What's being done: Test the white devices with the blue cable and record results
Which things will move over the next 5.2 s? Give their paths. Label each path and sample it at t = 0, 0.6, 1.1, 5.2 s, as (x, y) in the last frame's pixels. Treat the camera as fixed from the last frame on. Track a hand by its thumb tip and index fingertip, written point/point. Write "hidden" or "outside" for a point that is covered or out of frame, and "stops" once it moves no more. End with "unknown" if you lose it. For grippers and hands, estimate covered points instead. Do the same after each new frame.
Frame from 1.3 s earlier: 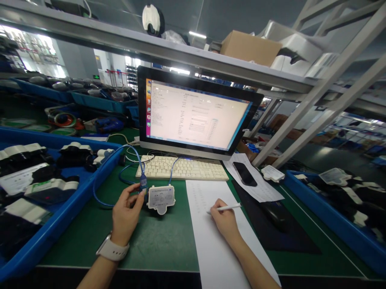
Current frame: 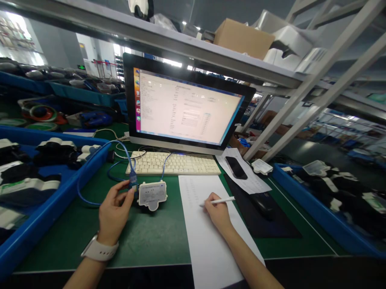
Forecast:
blue cable: (106, 166) (105, 166) (104, 166) (109, 183)
left hand: (136, 190)/(129, 181) (136, 190)/(130, 182) (135, 190)/(129, 181) (130, 234)/(141, 217)
right hand: (206, 203)/(208, 207) (206, 202)/(209, 207) (207, 202)/(210, 208) (165, 208)/(155, 206)

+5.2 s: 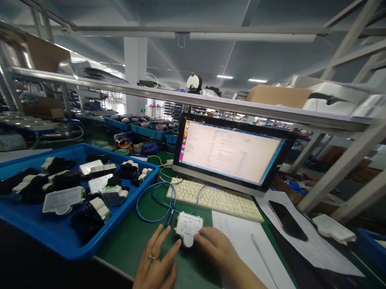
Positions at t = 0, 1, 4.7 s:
left hand: (169, 257)/(181, 241) (186, 241)/(190, 228) (187, 240)/(192, 227)
right hand: (201, 241)/(192, 235) (290, 243)/(313, 268) unknown

